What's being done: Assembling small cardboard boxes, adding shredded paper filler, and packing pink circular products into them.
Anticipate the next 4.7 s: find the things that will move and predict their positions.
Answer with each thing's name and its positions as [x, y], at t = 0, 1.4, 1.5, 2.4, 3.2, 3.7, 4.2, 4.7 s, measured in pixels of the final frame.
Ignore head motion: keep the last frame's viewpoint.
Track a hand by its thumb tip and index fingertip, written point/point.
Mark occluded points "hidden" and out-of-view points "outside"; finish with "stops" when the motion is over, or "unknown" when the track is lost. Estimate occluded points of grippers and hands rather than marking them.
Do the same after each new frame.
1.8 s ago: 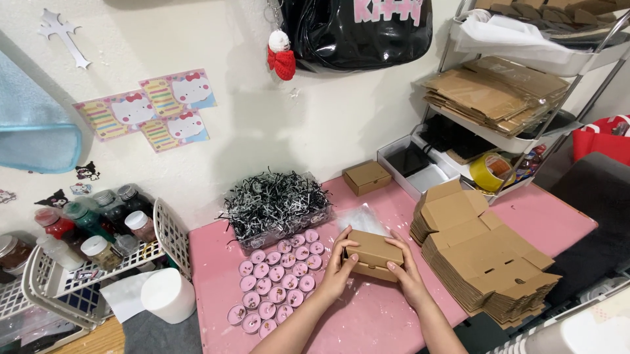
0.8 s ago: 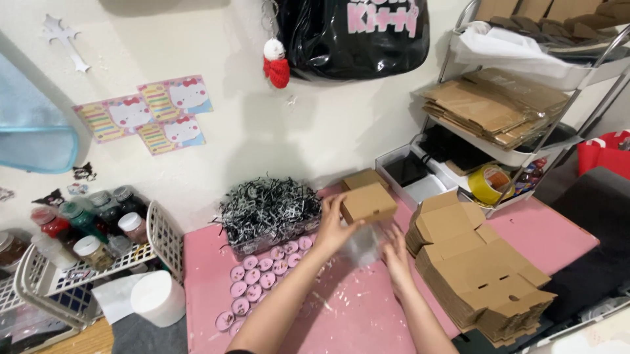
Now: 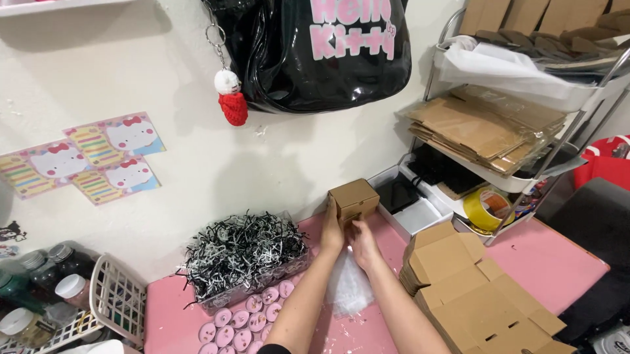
small brown cardboard box: [353, 199] [342, 210] stops
foldable brown cardboard box: [477, 300] [465, 288] [465, 287] [408, 288] [345, 342] [353, 317] [363, 322] [364, 326]
left hand: [341, 216]/[330, 196] [395, 291]/[400, 281] [396, 294]/[399, 284] [383, 320]/[381, 284] [310, 317]/[319, 306] [298, 295]/[308, 278] outside/[319, 285] outside/[323, 292]
right hand: [356, 221]/[356, 210] [411, 297]/[424, 284] [411, 296]/[422, 284] [389, 340]/[389, 331] outside/[382, 314] outside/[384, 303] outside/[392, 303] [380, 346]/[389, 306]

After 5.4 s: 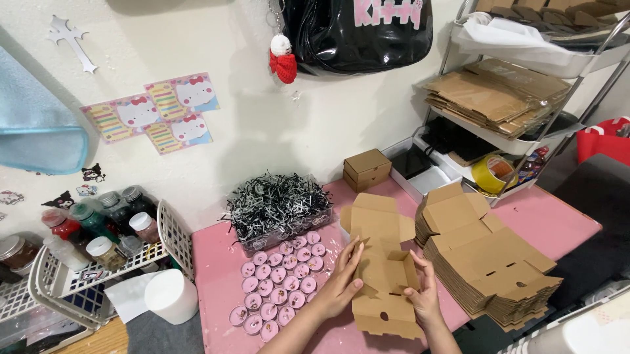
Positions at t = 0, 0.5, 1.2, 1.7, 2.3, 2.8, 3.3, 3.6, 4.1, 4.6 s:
foldable brown cardboard box: [383, 272] [383, 269] [376, 257] [381, 265] [375, 269] [382, 268] [376, 277] [366, 283] [350, 261] [350, 261]
left hand: [362, 282]/[361, 244] [363, 280]/[358, 257] [356, 278]/[346, 250] [359, 283]/[351, 253] [357, 283]/[349, 259] [377, 292]/[350, 250] [368, 279]/[358, 263] [342, 257]/[332, 235] [296, 224]/[290, 196] [289, 207]/[288, 204]
right hand: [404, 287]/[412, 254] [409, 281]/[416, 254] [409, 284]/[405, 258] [392, 287]/[411, 254] [386, 288]/[403, 256] [400, 276]/[421, 250] [409, 271]/[396, 265] [401, 259]/[406, 239] [297, 210]/[299, 196] [310, 182]/[309, 180]

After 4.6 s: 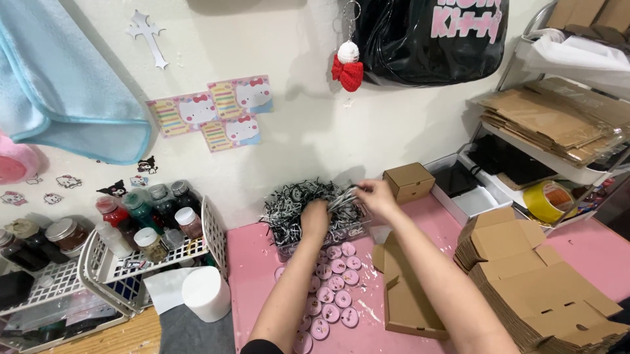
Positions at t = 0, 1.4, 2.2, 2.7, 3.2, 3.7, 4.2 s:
foldable brown cardboard box: [411, 293] [411, 293] [411, 293] [411, 293] [424, 276] [444, 263] [437, 267]
clump of black and white shredded paper: [342, 200] [428, 294] [405, 269] [409, 273] [405, 278] [428, 265] [428, 272]
left hand: [328, 213]/[326, 209] [418, 303]/[418, 293] [397, 275]/[400, 258] [398, 277]/[401, 265] [373, 247]/[377, 243] [385, 244]/[388, 235] [375, 245]/[378, 245]
right hand: [353, 190]/[352, 187] [436, 295]/[428, 287] [411, 267]/[406, 255] [418, 281]/[411, 252] [428, 272]/[437, 251] [455, 266]/[453, 251] [450, 273]/[450, 258]

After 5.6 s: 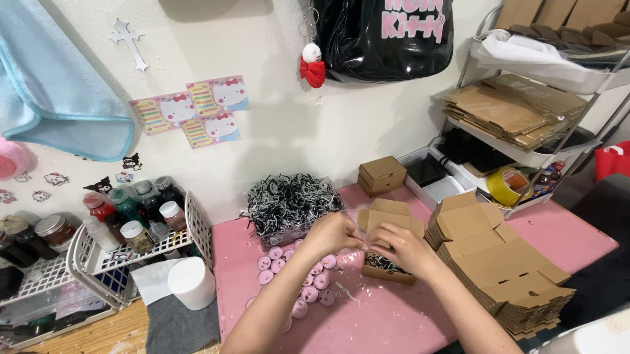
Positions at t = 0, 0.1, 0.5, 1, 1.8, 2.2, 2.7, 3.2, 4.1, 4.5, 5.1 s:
clump of black and white shredded paper: [383, 263] [383, 263] [383, 263] [383, 263] [383, 263] [383, 263] [383, 263] [383, 263] [383, 263] [383, 263] [394, 255]
small clear plastic bag: [356, 246] [357, 246] [361, 255] [365, 277] [350, 245] [364, 262] [364, 270] [374, 275] [396, 237] [391, 256] [388, 257]
round pink tealight candle: [327, 297] [327, 297] [327, 297] [327, 297] [339, 295] [372, 227] [382, 231] [387, 234] [403, 249] [403, 263] [405, 264]
left hand: [364, 251]/[352, 244] [362, 251]/[358, 242] [367, 258]/[365, 249] [361, 272]/[356, 267] [344, 235]/[340, 229] [365, 261]/[367, 255] [371, 254]/[375, 250] [378, 252]/[384, 250] [394, 230]/[390, 208] [391, 278]/[362, 230] [389, 287]/[369, 235]
right hand: [370, 250]/[370, 239] [370, 251]/[372, 243] [374, 261]/[377, 254] [373, 269]/[372, 263] [335, 307]/[340, 282] [379, 238]/[370, 211] [388, 244]/[371, 220] [396, 240]/[383, 221] [405, 244]/[399, 235] [397, 253]/[392, 241] [387, 265]/[384, 247]

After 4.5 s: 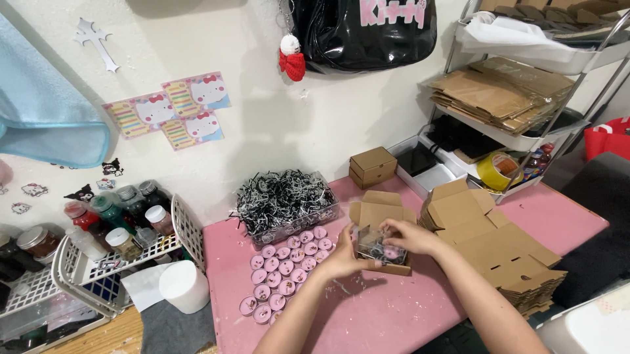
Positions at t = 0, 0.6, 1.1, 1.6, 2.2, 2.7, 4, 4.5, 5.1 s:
foldable brown cardboard box: [382, 243] [382, 241] [382, 238] [378, 233] [379, 233] [373, 230] [383, 242] [378, 245] [371, 244]
clump of black and white shredded paper: [376, 251] [373, 247] [380, 246] [376, 241] [376, 241] [371, 238] [373, 239] hidden hidden
round pink tealight candle: [392, 252] [393, 252] [394, 252] [394, 244] [393, 244] [389, 239] [389, 247] hidden hidden
left hand: [379, 267]/[350, 221] [378, 276]/[357, 226] [376, 274]/[359, 227] [380, 270]/[358, 228] [382, 269]/[359, 228] [380, 265]/[352, 226] [375, 260]/[353, 218] [367, 250]/[352, 224] [354, 240]/[352, 231]
right hand: [385, 242]/[380, 230] [375, 255]/[372, 237] [410, 241]/[409, 235] [412, 236]/[413, 230] [409, 238]/[414, 224] [405, 250]/[406, 247] [412, 233]/[406, 222] [412, 231]/[392, 226] [387, 248]/[382, 231]

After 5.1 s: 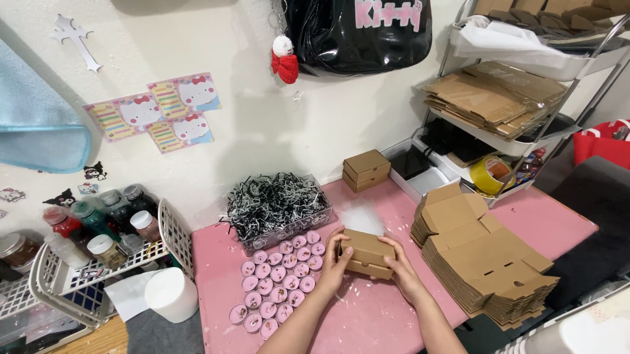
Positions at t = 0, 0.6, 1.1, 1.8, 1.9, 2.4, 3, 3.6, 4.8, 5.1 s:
foldable brown cardboard box: [368, 254] [381, 232] [372, 193] [359, 192] [361, 191] [337, 197] [331, 185] stops
clear tray of shredded paper: [279, 210] [279, 210] [279, 210] [279, 210] [281, 210] [256, 217] stops
flat brown cardboard box blank: [479, 249] [479, 249] [479, 249] [479, 249] [479, 249] [479, 249] [479, 249] [479, 249] [478, 235] [433, 225]
left hand: [351, 248]/[349, 239] [353, 229]/[351, 213] [374, 222]/[357, 204] [373, 220]/[355, 211] [361, 213]/[350, 202] [348, 218]/[328, 217] [342, 215]/[325, 200] [346, 209]/[326, 198] [434, 275]/[432, 251] [410, 253]/[413, 223]
right hand: [385, 258]/[379, 240] [404, 230]/[406, 218] [396, 191]/[397, 184] [378, 184]/[379, 179] [381, 184]/[381, 180] [357, 188]/[356, 188] [347, 206]/[342, 193] [353, 201]/[365, 182] [449, 229]/[450, 226] [434, 250]/[425, 234]

